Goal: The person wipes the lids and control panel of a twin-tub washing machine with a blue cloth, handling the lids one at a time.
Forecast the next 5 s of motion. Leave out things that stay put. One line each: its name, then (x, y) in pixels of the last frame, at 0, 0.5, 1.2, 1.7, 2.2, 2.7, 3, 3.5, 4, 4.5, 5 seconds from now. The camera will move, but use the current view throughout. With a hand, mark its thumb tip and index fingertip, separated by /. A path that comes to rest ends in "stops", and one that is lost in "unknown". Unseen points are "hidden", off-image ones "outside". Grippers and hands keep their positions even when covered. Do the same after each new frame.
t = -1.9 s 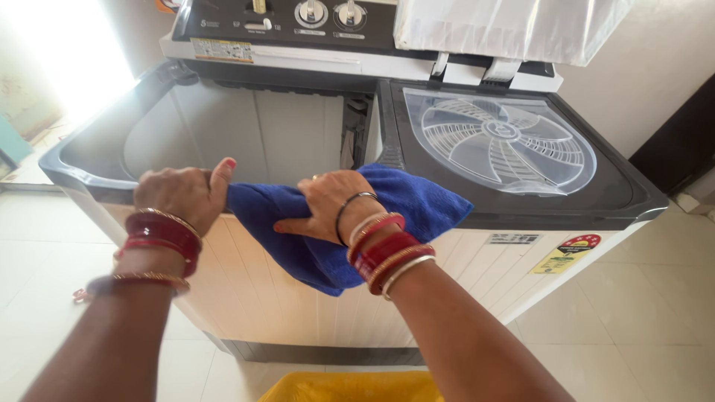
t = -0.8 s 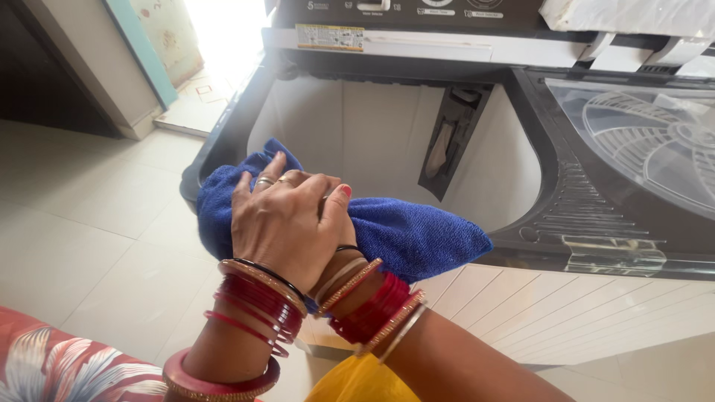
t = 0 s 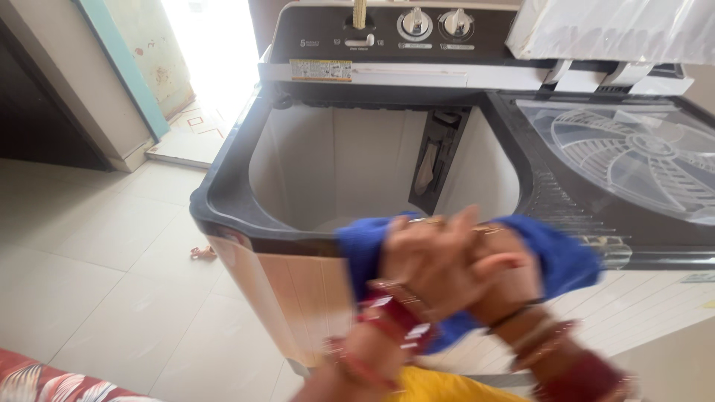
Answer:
blue cloth: (464, 274) (268, 218) (276, 238) (271, 195) (240, 203) (313, 233) (469, 260) (491, 253) (524, 233) (535, 221) (520, 185)
left hand: (519, 260)/(476, 211) (235, 182)/(247, 176) (247, 193)/(195, 153) (266, 123)/(242, 124) (261, 145)/(259, 112) (337, 215)/(340, 208) (565, 241)/(492, 244) (573, 220)/(558, 183) (633, 245)/(619, 207) (573, 187)/(593, 155) (542, 140)/(545, 113)
right hand: (449, 260)/(446, 233) (225, 207)/(245, 195) (325, 270)/(308, 202) (401, 260)/(451, 247) (392, 248)/(441, 240) (495, 218)/(514, 174) (591, 172)/(569, 157) (578, 181)/(558, 176) (598, 191)/(582, 168) (558, 161)/(561, 138) (520, 133)/(512, 114)

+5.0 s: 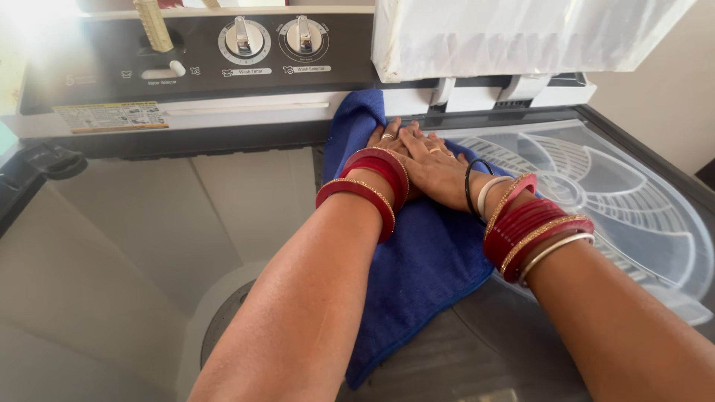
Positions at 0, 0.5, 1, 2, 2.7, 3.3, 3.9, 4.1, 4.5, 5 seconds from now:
blue cloth: (411, 229) (409, 236) (456, 347) (411, 204) (429, 311) (445, 299) (410, 200) (399, 194) (436, 251) (421, 343)
left hand: (428, 169)/(427, 132) (405, 187)/(393, 150) (482, 343)/(465, 260) (419, 169)/(402, 124) (467, 314)/(445, 244) (465, 286)/(437, 212) (424, 174)/(402, 125) (420, 186)/(408, 132) (444, 248)/(424, 190) (519, 353)/(476, 267)
right hand: (396, 171)/(386, 143) (400, 196)/(380, 170) (452, 359)/(445, 301) (398, 170)/(379, 138) (458, 319)/(423, 270) (431, 292)/(405, 240) (397, 169)/(378, 139) (396, 179)/(376, 143) (430, 254)/(405, 208) (447, 338)/(452, 280)

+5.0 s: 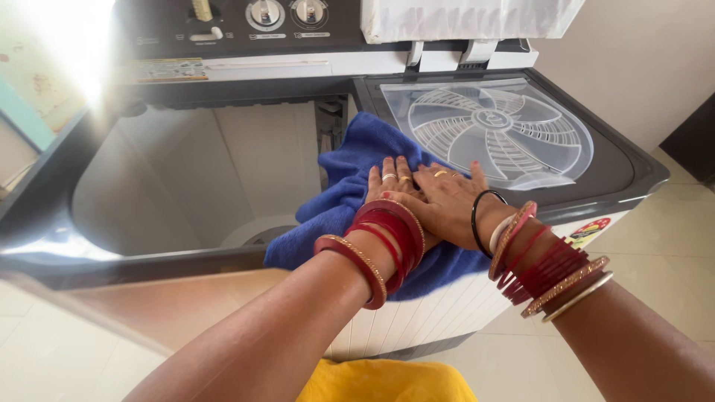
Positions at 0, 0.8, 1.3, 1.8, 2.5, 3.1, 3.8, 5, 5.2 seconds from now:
blue cloth: (382, 214) (386, 139) (383, 140) (390, 199) (267, 265) (316, 240) (271, 275) (272, 280) (333, 266)
left hand: (442, 213)/(421, 166) (409, 121)/(393, 91) (402, 135)/(395, 94) (441, 192)/(429, 150) (313, 253)/(299, 240) (365, 266)/(361, 245) (274, 243)/(236, 248) (258, 291)/(232, 225) (332, 277)/(325, 206)
right hand: (396, 203)/(406, 178) (358, 103)/(377, 94) (381, 145)/(367, 107) (410, 186)/(391, 160) (258, 297)/(297, 239) (369, 263)/(370, 226) (311, 273)/(308, 228) (277, 285)/(281, 250) (334, 270)/(328, 211)

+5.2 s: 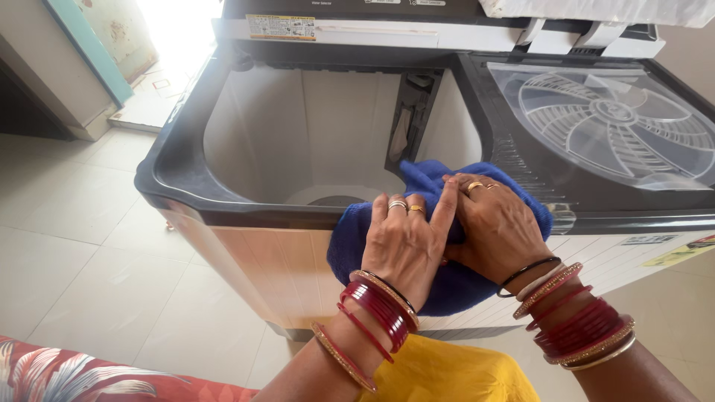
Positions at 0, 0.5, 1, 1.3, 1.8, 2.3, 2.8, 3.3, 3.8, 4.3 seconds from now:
blue cloth: (441, 237) (273, 224) (365, 236) (493, 209) (574, 205) (596, 211) (573, 194) (551, 202) (535, 186) (520, 192)
left hand: (436, 248)/(446, 176) (249, 241)/(218, 179) (389, 224)/(345, 198) (505, 253)/(485, 190) (609, 262)/(586, 192) (629, 296)/(616, 192) (619, 262)/(588, 178) (601, 266)/(552, 194) (596, 220)/(529, 145) (543, 235)/(486, 164)
right hand: (439, 241)/(446, 181) (235, 226)/(267, 197) (376, 245)/(383, 198) (524, 239)/(533, 189) (615, 204)/(626, 180) (623, 199)/(644, 176) (599, 190)/(600, 158) (576, 221)/(568, 193) (532, 164)/(527, 134) (529, 198)/(533, 158)

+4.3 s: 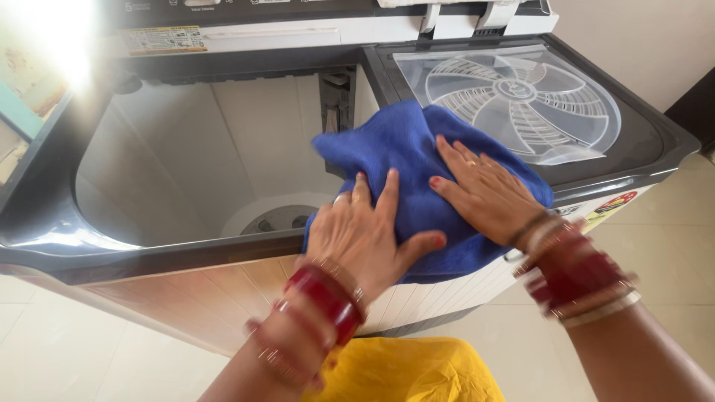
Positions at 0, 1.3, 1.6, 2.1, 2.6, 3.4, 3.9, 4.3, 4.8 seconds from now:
blue cloth: (425, 192) (426, 190) (415, 182) (415, 180) (419, 198) (414, 173) (428, 193) (504, 192) (542, 174)
left hand: (443, 237)/(385, 171) (435, 226)/(371, 176) (434, 226)/(374, 158) (413, 211)/(377, 171) (422, 230)/(380, 195) (418, 218)/(386, 178) (445, 251)/(421, 206) (524, 235)/(499, 185) (571, 208)/(534, 155)
right hand: (438, 195)/(437, 153) (405, 182)/(404, 143) (394, 165)/(401, 124) (375, 125)/(381, 87) (396, 172)/(407, 131) (368, 132)/(381, 88) (438, 186)/(454, 145) (567, 191)/(566, 177) (615, 136)/(618, 133)

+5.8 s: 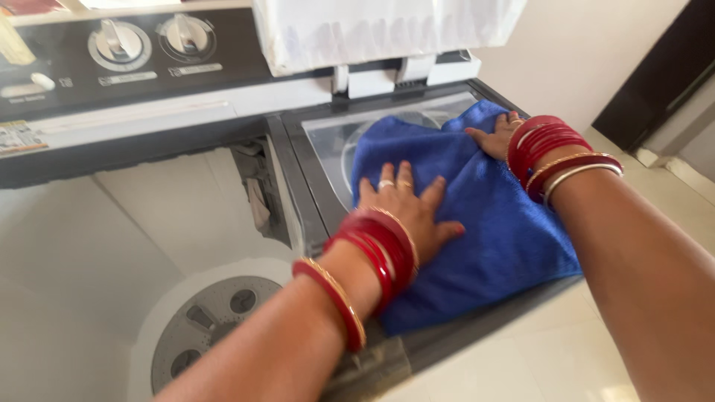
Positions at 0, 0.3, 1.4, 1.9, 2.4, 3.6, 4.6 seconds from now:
blue cloth: (464, 212) (452, 190) (433, 192) (429, 197) (422, 199) (440, 179) (395, 219)
left hand: (464, 225)/(440, 171) (470, 257)/(434, 188) (438, 246)/(418, 216) (435, 251)/(396, 221) (452, 223)/(401, 222) (441, 219)/(404, 187) (453, 191)/(402, 206)
right hand: (469, 130)/(505, 113) (421, 125)/(427, 102) (409, 131)/(394, 119) (406, 133)/(382, 122) (361, 152)/(356, 130) (450, 146)/(414, 123) (340, 191)/(320, 151)

